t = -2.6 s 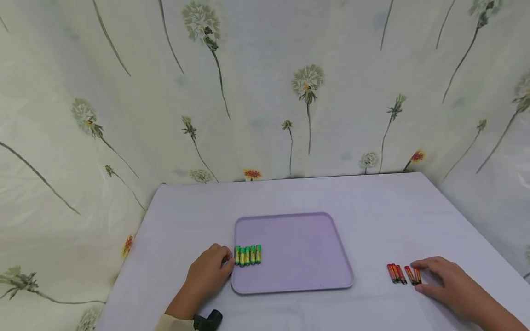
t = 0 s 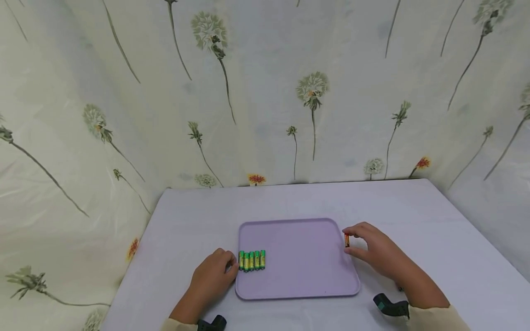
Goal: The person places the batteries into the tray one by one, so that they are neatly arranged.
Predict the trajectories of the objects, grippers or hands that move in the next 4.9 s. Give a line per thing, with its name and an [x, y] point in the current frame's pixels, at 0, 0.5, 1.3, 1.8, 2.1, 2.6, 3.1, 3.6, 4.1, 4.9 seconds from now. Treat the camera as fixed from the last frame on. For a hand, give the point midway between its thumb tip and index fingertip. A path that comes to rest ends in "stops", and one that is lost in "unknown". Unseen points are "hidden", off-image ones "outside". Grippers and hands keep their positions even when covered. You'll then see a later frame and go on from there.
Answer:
red and gold battery: [347, 240] [324, 238] [294, 245] [282, 249] [278, 253] [271, 259] stops
right hand: [351, 238] [330, 237] [301, 245] [289, 249] [288, 255] [280, 261] [275, 259] [272, 256] [276, 254] [330, 238]

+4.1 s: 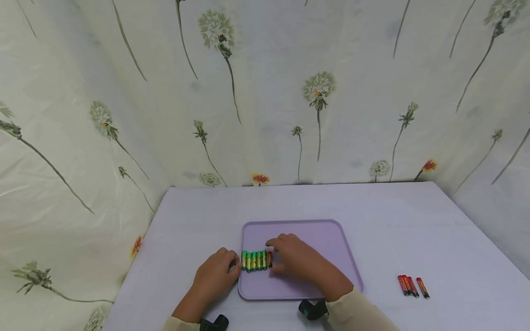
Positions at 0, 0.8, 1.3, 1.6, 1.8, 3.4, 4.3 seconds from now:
right hand: [279, 255] [334, 240] [372, 249] [392, 258] [402, 265] [420, 283] [423, 279]

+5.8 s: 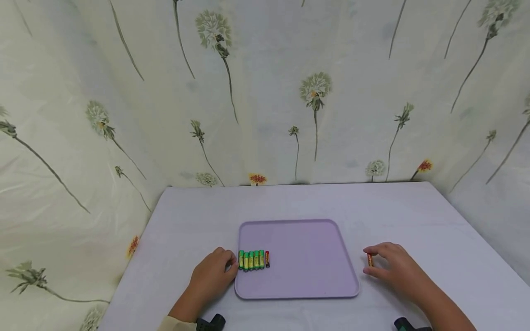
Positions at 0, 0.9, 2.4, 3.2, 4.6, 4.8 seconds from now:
red and gold battery: [370, 260] [346, 250] [305, 247] [284, 255] [271, 258] [270, 258]
right hand: [369, 258] [347, 249] [309, 248] [289, 256] [276, 258] [275, 258]

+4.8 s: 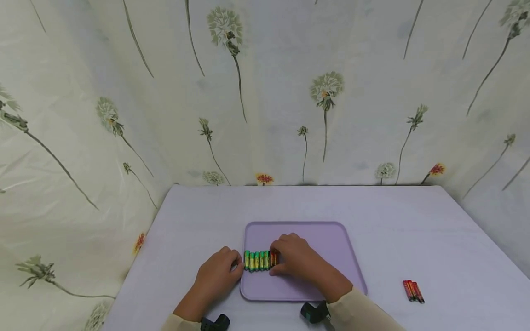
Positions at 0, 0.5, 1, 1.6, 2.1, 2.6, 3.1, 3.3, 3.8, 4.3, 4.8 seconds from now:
right hand: [281, 260] [280, 260] [280, 260] [280, 260] [286, 259] [302, 256] [320, 248] [330, 246] [356, 246] [386, 257] [402, 276]

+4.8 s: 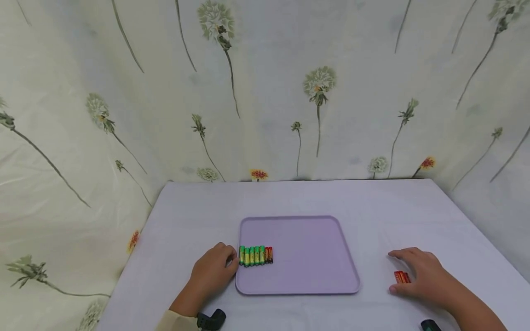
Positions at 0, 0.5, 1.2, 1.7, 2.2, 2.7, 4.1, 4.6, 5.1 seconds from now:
red and gold battery: [407, 278] [407, 278] [407, 278] [412, 281] [410, 272] [396, 261] [344, 247] [323, 245] [304, 245]
right hand: [393, 268] [401, 274] [406, 278] [408, 278] [406, 270] [394, 259] [346, 246] [327, 246] [309, 245]

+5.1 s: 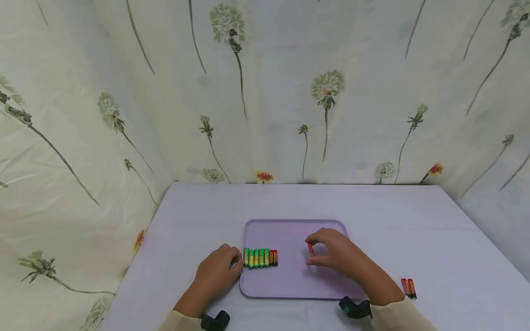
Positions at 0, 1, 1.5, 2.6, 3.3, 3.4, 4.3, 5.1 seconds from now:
red and gold battery: [311, 249] [284, 247] [280, 253] stops
right hand: [315, 249] [290, 248] [288, 254] [292, 255] [315, 253] [318, 253] [356, 251] [380, 260]

